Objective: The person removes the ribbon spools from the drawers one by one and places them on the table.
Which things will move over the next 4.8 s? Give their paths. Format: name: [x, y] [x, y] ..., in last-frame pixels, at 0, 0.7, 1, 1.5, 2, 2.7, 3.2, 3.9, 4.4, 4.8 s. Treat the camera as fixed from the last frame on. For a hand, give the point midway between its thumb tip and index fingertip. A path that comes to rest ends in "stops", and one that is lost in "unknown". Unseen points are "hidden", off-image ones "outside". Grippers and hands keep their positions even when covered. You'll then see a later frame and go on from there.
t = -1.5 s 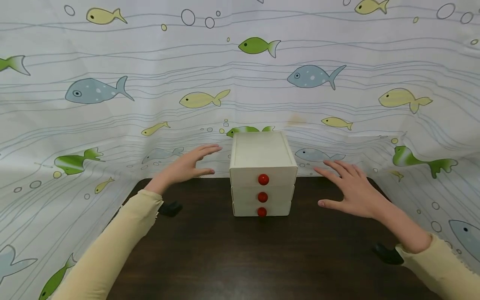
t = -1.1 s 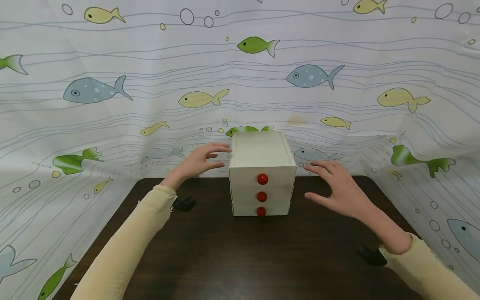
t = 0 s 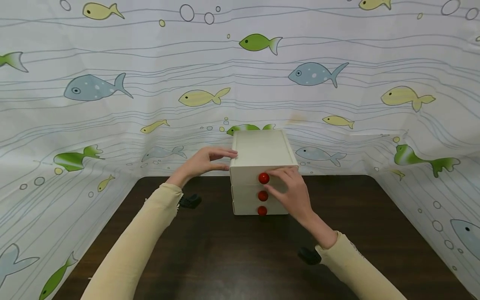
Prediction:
cream top drawer with red knob: [263, 176] [263, 176] [263, 178] [266, 182] [266, 188] [267, 192] [268, 200] [267, 203] stops
right hand: [262, 181] [258, 179] [259, 181] [261, 195] [262, 205] [265, 209] [268, 227] [267, 237] [273, 229] [274, 197]

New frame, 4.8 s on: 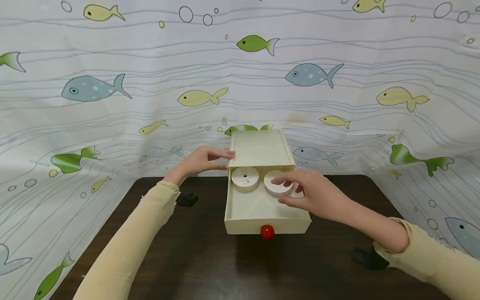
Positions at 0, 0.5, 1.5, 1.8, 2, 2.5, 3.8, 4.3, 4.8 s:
pale yellow ribbon spool: [245, 178] [245, 178] [246, 189] [246, 188] [246, 189] [246, 192] [276, 158] [303, 146] [322, 157]
right hand: [273, 195] [246, 187] [238, 194] [237, 194] [238, 196] [238, 199] [269, 165] [295, 152] [314, 160]

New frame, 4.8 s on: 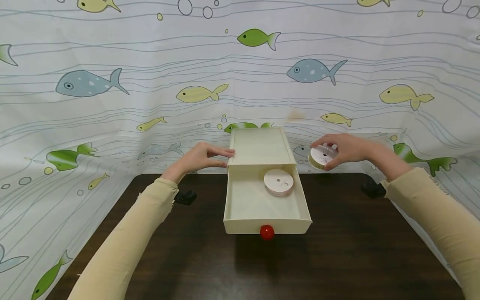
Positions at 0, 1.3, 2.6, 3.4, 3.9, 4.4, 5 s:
pale yellow ribbon spool: [324, 156] [318, 194] [317, 202] stops
right hand: [316, 159] [311, 197] [309, 205] [309, 201] [310, 181] [308, 160] [291, 155]

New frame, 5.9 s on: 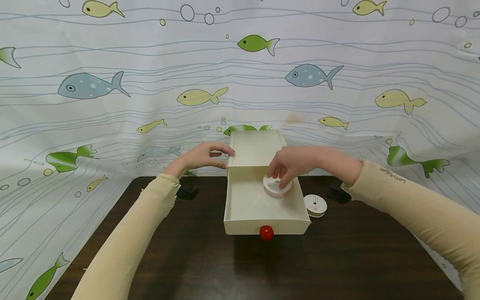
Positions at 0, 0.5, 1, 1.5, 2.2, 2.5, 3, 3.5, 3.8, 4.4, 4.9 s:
pink ribbon spool: [277, 185] [277, 185] [264, 190] [252, 192] [252, 193] [252, 194] [252, 196] [253, 198] [253, 196] [266, 179] [284, 163]
right hand: [271, 185] [272, 189] [261, 192] [247, 194] [243, 199] [244, 201] [244, 203] [245, 207] [244, 202] [254, 185] [272, 167]

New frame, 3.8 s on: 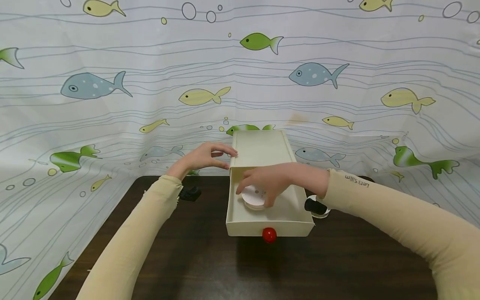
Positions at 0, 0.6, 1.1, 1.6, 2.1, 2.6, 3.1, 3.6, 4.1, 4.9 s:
pink ribbon spool: [256, 196] [269, 180] [288, 163] [313, 152] [332, 154] [341, 166] [344, 180] [344, 196] [343, 202] [341, 205]
right hand: [246, 204] [257, 187] [275, 168] [303, 156] [324, 157] [333, 168] [337, 182] [338, 197] [337, 203] [335, 208]

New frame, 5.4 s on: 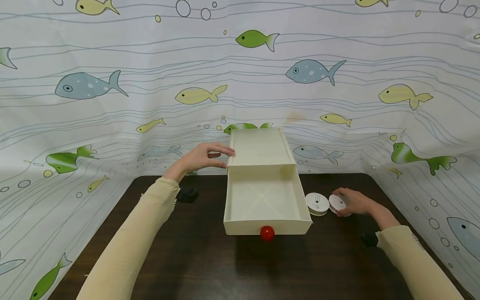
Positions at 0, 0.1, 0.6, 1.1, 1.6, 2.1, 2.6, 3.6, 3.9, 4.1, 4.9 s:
right hand: [333, 206] [333, 207] [333, 206] [333, 206] [333, 204] [329, 189] [317, 185] [295, 241] [284, 248] [275, 247] [265, 238]

